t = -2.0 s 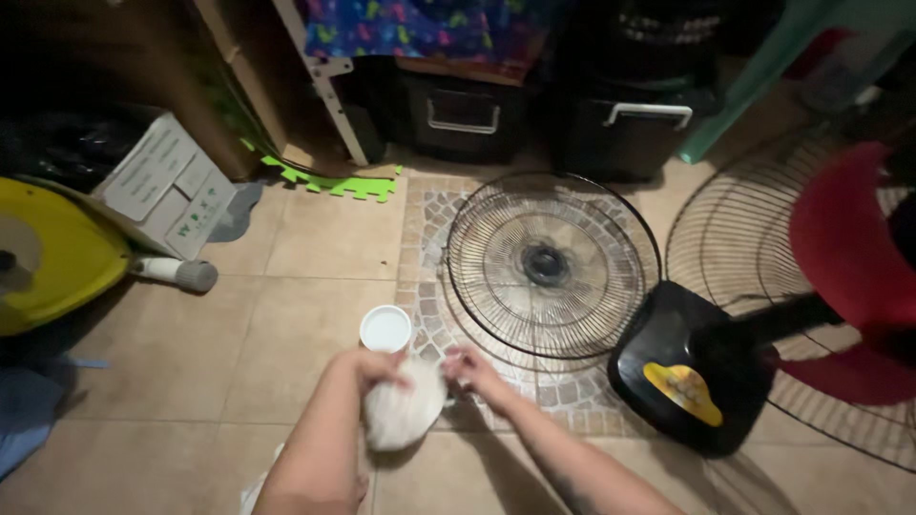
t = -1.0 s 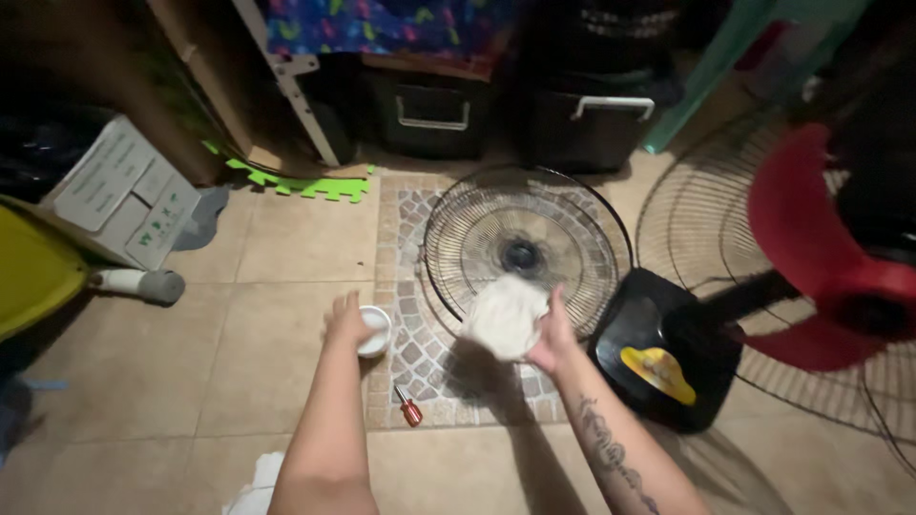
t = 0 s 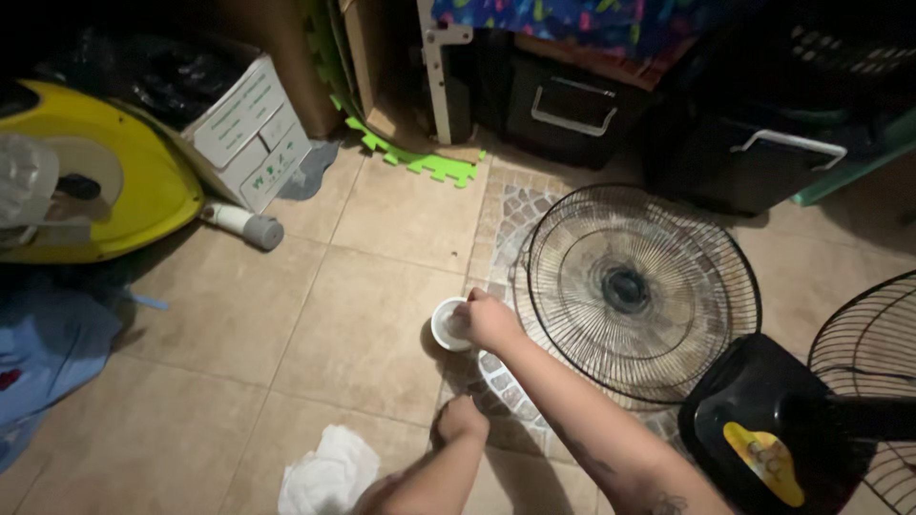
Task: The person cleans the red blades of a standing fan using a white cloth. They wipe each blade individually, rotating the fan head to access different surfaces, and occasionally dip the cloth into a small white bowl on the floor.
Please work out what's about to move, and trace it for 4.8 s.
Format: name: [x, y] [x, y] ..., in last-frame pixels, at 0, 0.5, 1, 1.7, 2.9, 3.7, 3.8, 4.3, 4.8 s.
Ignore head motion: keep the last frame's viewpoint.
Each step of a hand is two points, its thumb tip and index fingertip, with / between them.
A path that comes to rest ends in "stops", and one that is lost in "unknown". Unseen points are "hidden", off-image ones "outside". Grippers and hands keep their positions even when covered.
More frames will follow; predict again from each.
white cleaning cloth: [457, 323] [451, 329] [461, 330] [462, 330] [447, 331] [446, 315] [461, 319] [578, 306] outside
left hand: [474, 415]/[470, 411] [363, 407]/[356, 404] [428, 379]/[393, 350] [468, 357]/[432, 325] [468, 355]/[437, 332] [453, 376]/[428, 377] [452, 385]/[426, 381] [557, 407]/[544, 391] [792, 455]/[808, 449]
right hand: [467, 330]/[459, 314] [457, 333]/[451, 330] [475, 334]/[471, 324] [471, 322]/[462, 316] [451, 311]/[446, 314] [457, 302]/[456, 290] [465, 298]/[458, 292] [615, 283]/[574, 280] outside

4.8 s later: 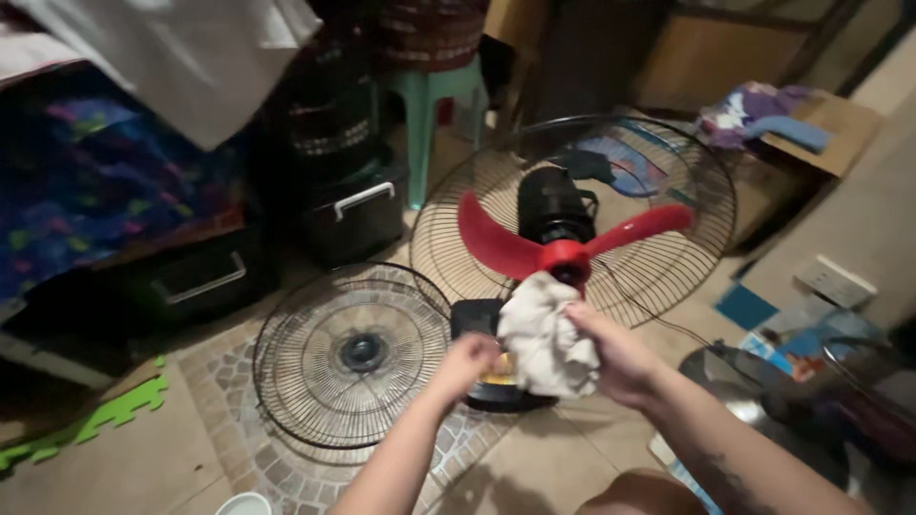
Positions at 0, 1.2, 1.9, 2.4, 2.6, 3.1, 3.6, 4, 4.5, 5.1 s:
white cleaning cloth: [547, 338] [492, 215] [513, 211] [531, 261] [522, 204] [558, 275] [553, 258] [478, 215] [514, 212] [500, 213]
red three-blade fan propeller: [564, 263] [579, 280] [584, 267] [573, 263] [575, 259] [562, 261] [563, 262] [569, 269] stops
left hand: [493, 358]/[497, 345] [434, 251]/[473, 229] [441, 224]/[485, 206] [476, 226]/[485, 232] [468, 225]/[489, 225] [471, 236]/[480, 241] [469, 237]/[479, 244] [464, 246]/[475, 241] [481, 240]/[484, 237] [432, 230]/[482, 214]
right hand: [572, 308]/[539, 306] [479, 258]/[468, 217] [502, 245]/[491, 202] [526, 297]/[519, 256] [524, 244]/[514, 203] [556, 314]/[542, 278] [532, 286]/[532, 246] [488, 228]/[483, 198] [509, 198]/[493, 193] [499, 243]/[479, 207]

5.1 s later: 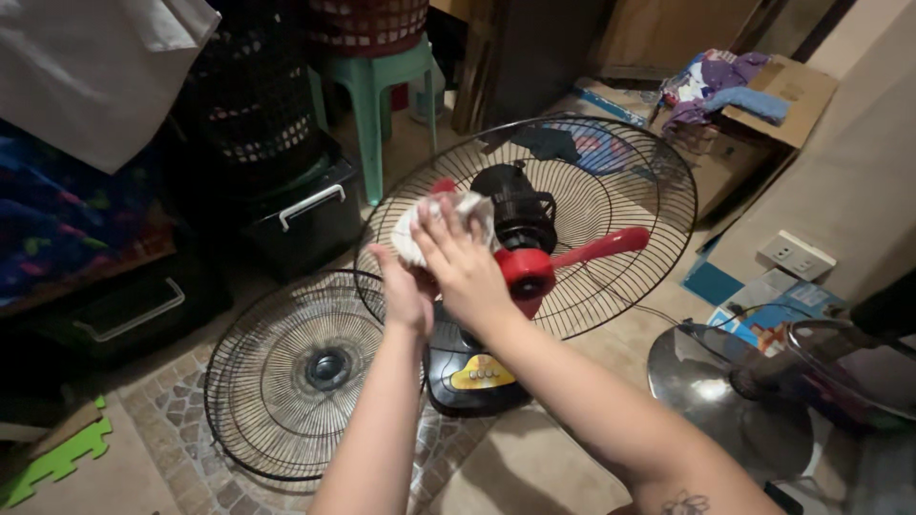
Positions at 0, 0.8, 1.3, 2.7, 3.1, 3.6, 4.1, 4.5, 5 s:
white cleaning cloth: [441, 226] [556, 214] [404, 269] [603, 249] [514, 219] [538, 233] [530, 172] [515, 232] [619, 202]
left hand: [373, 249]/[428, 223] [418, 269]/[419, 258] [419, 285]/[424, 273] [513, 237]/[505, 218] [480, 257]/[490, 240] [490, 253]/[485, 236] [489, 256]/[487, 244] [492, 277]/[497, 254] [500, 231]/[504, 214]
right hand: [444, 258]/[417, 223] [550, 263]/[541, 237] [407, 262]/[409, 254] [636, 239]/[610, 220] [515, 259]/[502, 216] [563, 230]/[554, 214] [534, 173]/[536, 148] [515, 267]/[491, 235] [629, 211]/[636, 186]

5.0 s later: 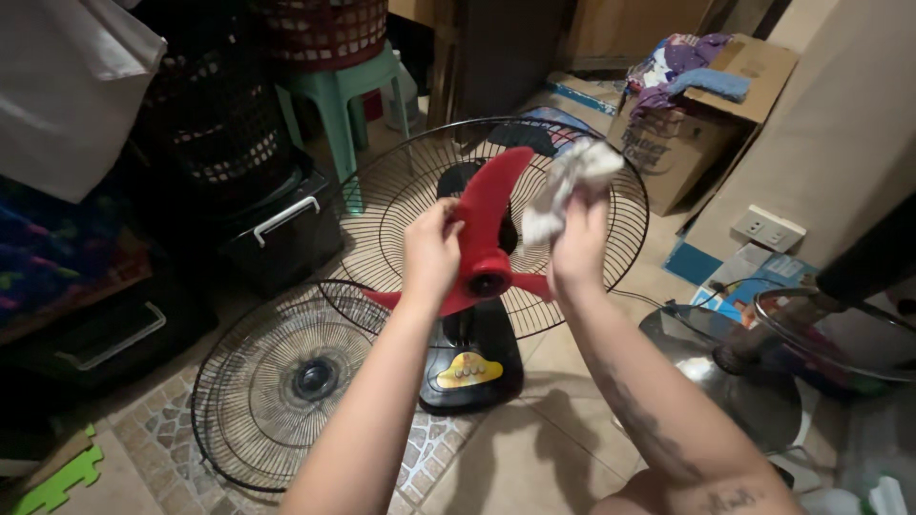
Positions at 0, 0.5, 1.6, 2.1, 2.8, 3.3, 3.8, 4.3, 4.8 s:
white cleaning cloth: [571, 186] [490, 209] [522, 199] [534, 209] [579, 180] [549, 222] [528, 171] [499, 226] [539, 167]
left hand: [459, 222]/[461, 205] [450, 227]/[448, 209] [454, 285]/[446, 259] [430, 271]/[439, 264] [422, 273]/[435, 264] [427, 284]/[438, 272] [435, 285]/[439, 271] [433, 287]/[439, 260] [490, 234]/[499, 202]
right hand: [580, 194]/[587, 169] [495, 197]/[484, 185] [515, 221]/[507, 215] [520, 242]/[507, 235] [592, 183]/[576, 159] [564, 176]/[540, 170] [527, 189]/[533, 146] [509, 252]/[498, 217] [528, 194]/[516, 160]

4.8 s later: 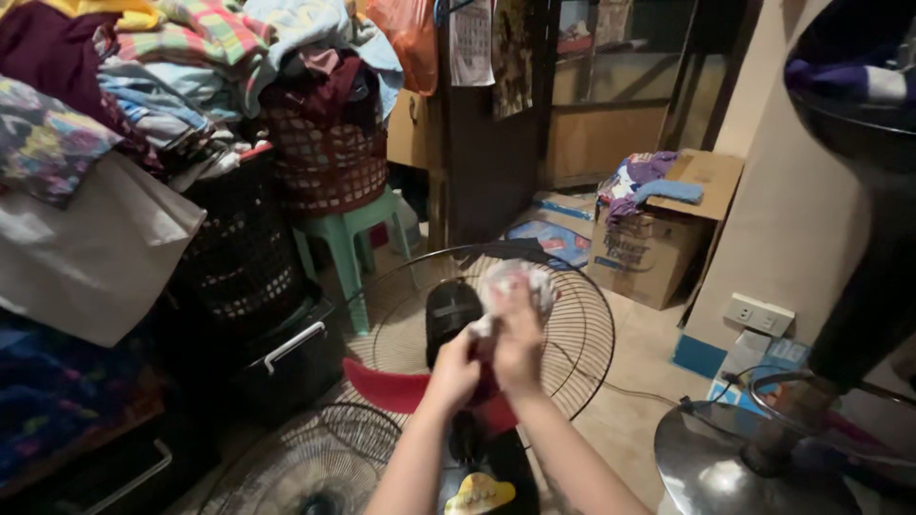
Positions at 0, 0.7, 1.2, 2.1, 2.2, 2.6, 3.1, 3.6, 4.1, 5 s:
white cleaning cloth: [512, 293] [533, 329] [476, 357] [467, 358] [468, 373] [516, 312] [462, 329] [557, 339] [565, 386] [502, 344]
left hand: [480, 354]/[487, 323] [455, 350]/[457, 324] [443, 350]/[441, 324] [448, 375]/[431, 340] [437, 373]/[426, 342] [429, 358]/[423, 347] [445, 364]/[436, 352] [401, 385]/[382, 385] [470, 367]/[464, 348] [463, 371]/[468, 353]
right hand: [507, 317]/[491, 290] [559, 325]/[548, 312] [477, 348]/[467, 326] [465, 388]/[438, 371] [469, 411]/[442, 400] [527, 315]/[524, 289] [463, 305]/[454, 292] [583, 310]/[553, 306] [595, 371]/[569, 355] [501, 330]/[500, 314]

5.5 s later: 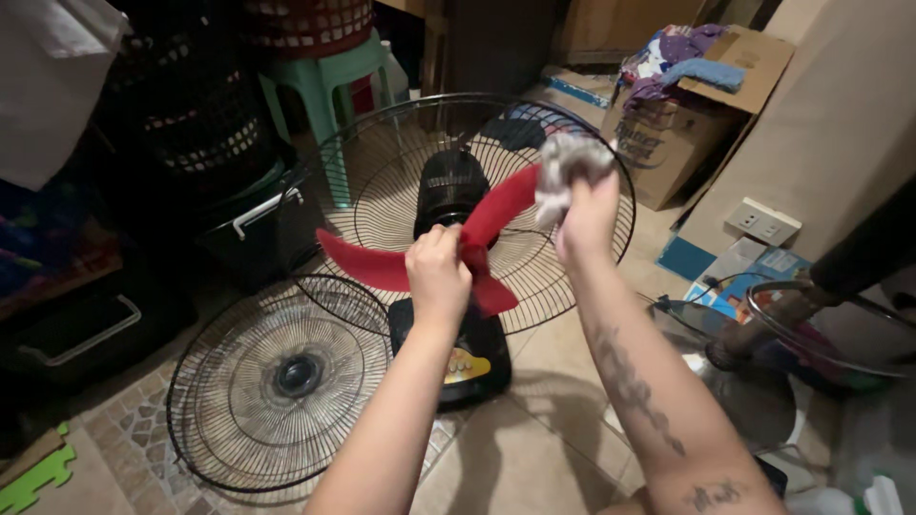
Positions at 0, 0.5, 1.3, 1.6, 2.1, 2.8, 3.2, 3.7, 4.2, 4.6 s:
white cleaning cloth: [570, 175] [501, 238] [610, 224] [478, 241] [519, 207] [528, 203] [518, 202] [510, 204] [588, 206] [501, 227]
red three-blade fan propeller: [465, 259] [469, 264] [470, 260] [473, 276] [483, 275] [460, 268] [464, 266] stops
left hand: [454, 249]/[458, 225] [452, 254]/[461, 225] [488, 278]/[450, 214] [461, 286]/[464, 244] [476, 299]/[449, 242] [445, 301]/[423, 262] [471, 294]/[446, 252] [477, 294]/[458, 241] stops
right hand: [578, 175]/[589, 148] [502, 232]/[503, 204] [597, 238]/[641, 209] [493, 243]/[468, 228] [515, 212]/[507, 204] [541, 212]/[543, 190] [529, 212]/[511, 221] [517, 206]/[516, 178] [598, 209]/[592, 187] [508, 231]/[500, 198]

